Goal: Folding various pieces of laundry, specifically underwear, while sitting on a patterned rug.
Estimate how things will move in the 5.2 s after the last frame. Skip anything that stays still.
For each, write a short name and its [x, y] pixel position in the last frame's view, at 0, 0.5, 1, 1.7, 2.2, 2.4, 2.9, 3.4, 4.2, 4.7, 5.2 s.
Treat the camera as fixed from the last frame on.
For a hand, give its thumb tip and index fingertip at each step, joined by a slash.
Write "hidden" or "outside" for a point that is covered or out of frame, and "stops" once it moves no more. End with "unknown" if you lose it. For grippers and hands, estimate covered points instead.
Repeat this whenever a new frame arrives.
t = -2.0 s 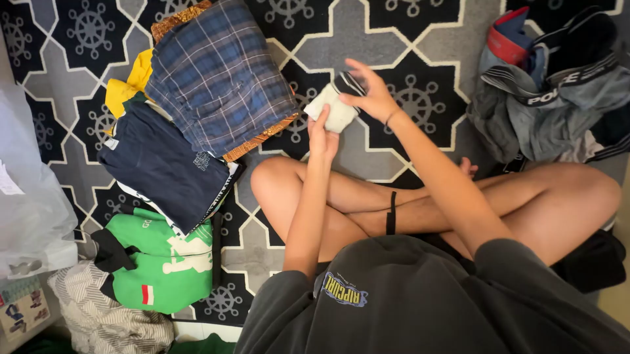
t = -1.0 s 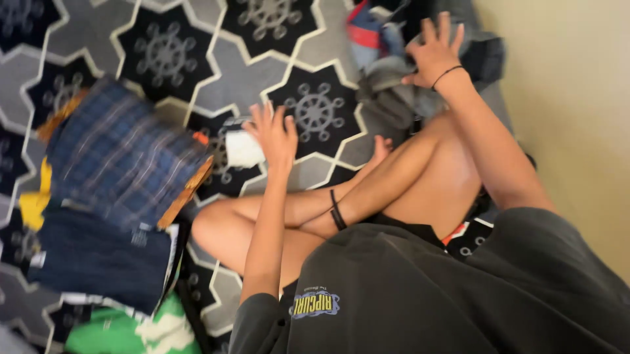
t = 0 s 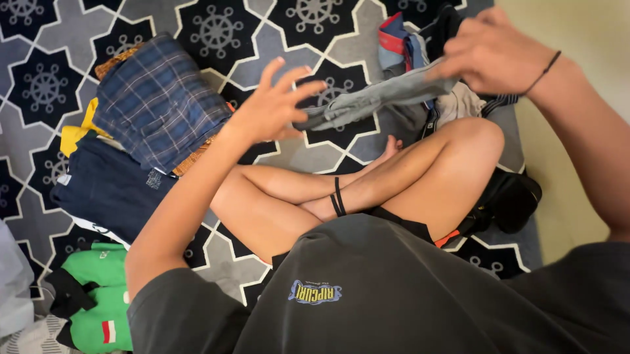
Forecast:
grey Police underwear: [379, 98] [379, 126] [331, 107] [323, 100] [302, 101] [305, 104] [321, 107] [316, 106] [304, 115] [283, 120] [268, 100]
left hand: [296, 137]/[294, 123] [293, 147]/[294, 141] [248, 110]/[231, 106] [252, 122]/[256, 111] [252, 118]/[254, 118] [262, 132]/[264, 131] [312, 108]/[308, 88] [313, 98]/[313, 84] [284, 111]/[298, 102] [280, 120]/[273, 110] [253, 94]/[252, 102]
right hand: [465, 76]/[434, 78] [470, 111]/[471, 65] [428, 96]/[439, 80] [371, 72]/[369, 66] [351, 83]/[347, 83] [352, 109]/[348, 106] [332, 117]/[343, 94] [316, 112]/[314, 88] [319, 108]/[327, 86] [272, 105]/[272, 90] [267, 104]/[269, 75]

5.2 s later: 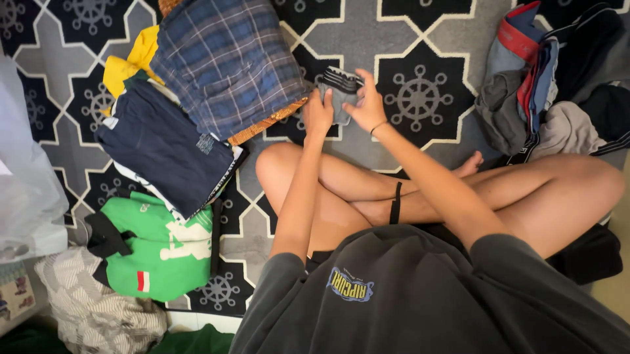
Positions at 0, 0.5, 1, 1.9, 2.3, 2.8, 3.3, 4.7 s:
grey Police underwear: [339, 94] [340, 87] [320, 103] stops
dark grey Crocodile briefs with white lettering: [500, 110] [500, 110] [500, 110] [460, 197] [483, 196] [598, 206] [604, 181] [412, 73]
dark grey underwear with red waistband: hidden hidden [509, 85] [464, 110] [542, 82] outside [594, 99] [519, 117]
left hand: [329, 89]/[324, 96] [351, 90]/[341, 69] [364, 102]/[356, 78] [440, 155]/[479, 156] [472, 182]/[495, 176] [550, 179]/[568, 179] [621, 154]/outside [342, 105]/[349, 83]
right hand: [342, 106]/[356, 75] [412, 91]/[429, 67] [531, 92]/[539, 93] [467, 232]/[472, 217] [491, 223]/[541, 203] outside outside [483, 105]/[477, 91]

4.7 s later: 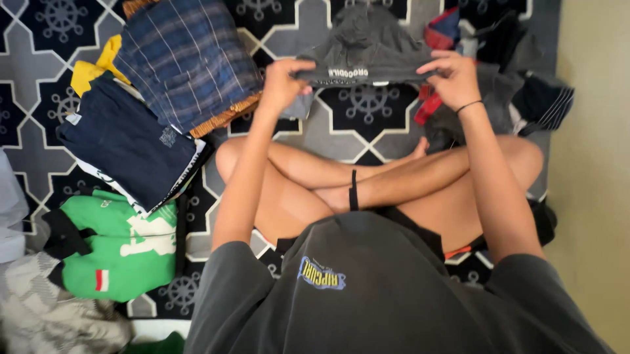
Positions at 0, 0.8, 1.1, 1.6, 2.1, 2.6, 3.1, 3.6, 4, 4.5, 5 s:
dark grey Crocodile briefs with white lettering: [366, 51] [352, 99] [352, 110] [350, 106] [365, 105] [361, 104] [347, 112] [296, 99] [286, 99] [291, 99] [285, 99]
left hand: [307, 82]/[312, 61] [306, 128]/[317, 120] [305, 133]/[308, 131] [308, 97]/[302, 90] [359, 104]/[359, 89] [352, 97]/[345, 91] [338, 117]/[339, 104] [282, 76]/[276, 78] [284, 93]/[264, 96] [289, 101]/[276, 101] [280, 100]/[279, 104]
right hand: [430, 79]/[423, 66] [393, 135]/[395, 109] [404, 132]/[402, 129] [398, 84]/[401, 78] [368, 106]/[392, 87] [369, 102]/[369, 85] [349, 120]/[358, 88] [295, 76]/[306, 75] [284, 74]/[292, 60] [291, 63]/[293, 58] [282, 64]/[282, 56]

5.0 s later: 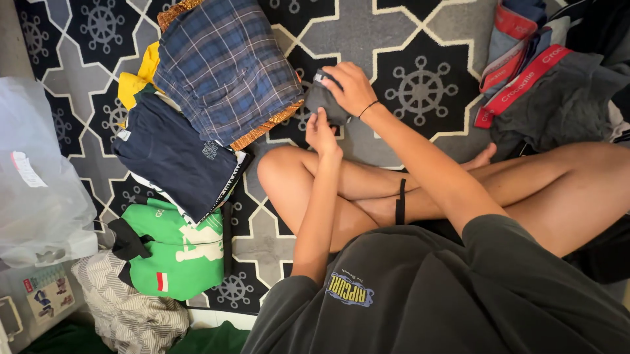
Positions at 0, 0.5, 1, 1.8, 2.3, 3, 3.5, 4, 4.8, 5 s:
dark grey Crocodile briefs with white lettering: [326, 98] [330, 85] [314, 95] stops
dark grey underwear with red waistband: [549, 100] [549, 100] [523, 113] [477, 179] [420, 129] [390, 133] [395, 145] [378, 132] [392, 137] [379, 140]
left hand: [323, 111]/[321, 113] [350, 99]/[334, 77] [363, 91]/[343, 68] [461, 246]/[494, 197] [353, 158]/[354, 141] [331, 126]/[338, 125] [375, 147]/[374, 134] [398, 135]/[401, 126] [366, 147]/[384, 137] [379, 168]/[377, 143]
right hand: [325, 80]/[325, 70] [345, 62]/[338, 57] [547, 74]/[598, 46] [564, 242]/[621, 226] [504, 167]/[505, 143] [461, 119]/[464, 120] [431, 161]/[439, 156] [398, 150]/[418, 108] [407, 155]/[397, 124] [383, 163]/[387, 138]

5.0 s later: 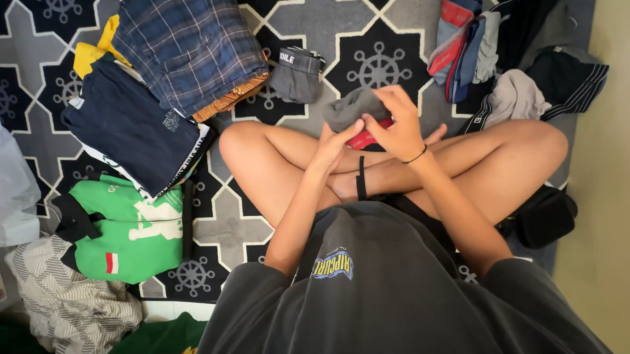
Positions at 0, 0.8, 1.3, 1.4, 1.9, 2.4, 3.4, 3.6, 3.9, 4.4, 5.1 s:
dark grey underwear with red waistband: [358, 116] [296, 78] [295, 70] [297, 71] [304, 71] [291, 87] stops
light blue briefs with red waistband: [449, 39] [449, 39] [449, 39] [449, 39] [449, 39] [449, 39] [419, 60] [423, 65] [468, 75] [456, 61] [440, 108]
light grey underwear with blue waistband: [487, 45] [487, 45] [487, 45] [487, 45] [487, 45] [507, 34] [544, 97] stops
navy blue underwear: [467, 61] [467, 61] [467, 61] [467, 61] [467, 61] [467, 61] [444, 26] [452, 32] [533, 41] [583, 45] [563, 56]
left hand: [361, 125]/[359, 104] [297, 80]/[298, 75] [287, 70]/[283, 79] [284, 76]/[284, 94] [282, 77]/[285, 78] [284, 97]/[272, 106] [384, 101]/[377, 85] [421, 77]/[397, 50] [431, 85]/[416, 86] [456, 88]/[443, 99] [413, 102]/[422, 92]
right hand: [365, 118]/[369, 92] [297, 73]/[291, 28] [287, 63]/[293, 35] [284, 66]/[292, 41] [389, 31]/[400, 15] [494, 45]/[526, 36] [426, 67]/[438, 61] [434, 78]/[446, 69] [606, 36]/[627, 24] outside [467, 109]/[470, 84]

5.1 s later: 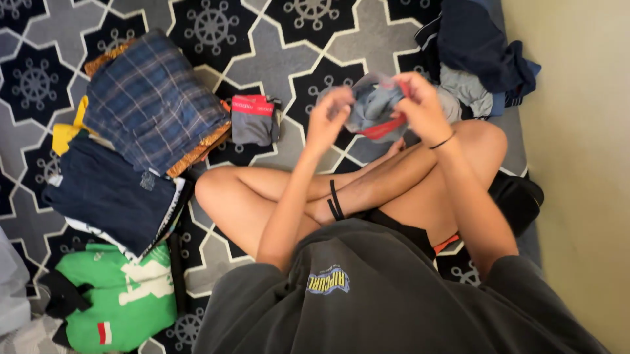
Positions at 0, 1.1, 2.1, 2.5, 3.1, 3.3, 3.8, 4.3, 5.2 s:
light blue briefs with red waistband: [376, 108] [332, 86] [330, 99] [333, 106] [340, 82] [338, 88] [330, 95] [326, 111] [249, 116]
left hand: [350, 108]/[357, 98] [261, 70]/[255, 61] [292, 150]/[295, 146] [287, 128]/[290, 125] [338, 81]/[333, 57] [341, 90]/[330, 79] [343, 89]/[342, 81] [302, 105]/[322, 102] [246, 129]/[240, 135]
right hand: [396, 104]/[392, 82] [401, 30]/[392, 27] [393, 114]/[389, 114] [386, 93]/[383, 89] [349, 90]/[362, 64] [343, 100]/[362, 66] [332, 99]/[329, 77] [336, 97]/[325, 87] [246, 106]/[243, 89]

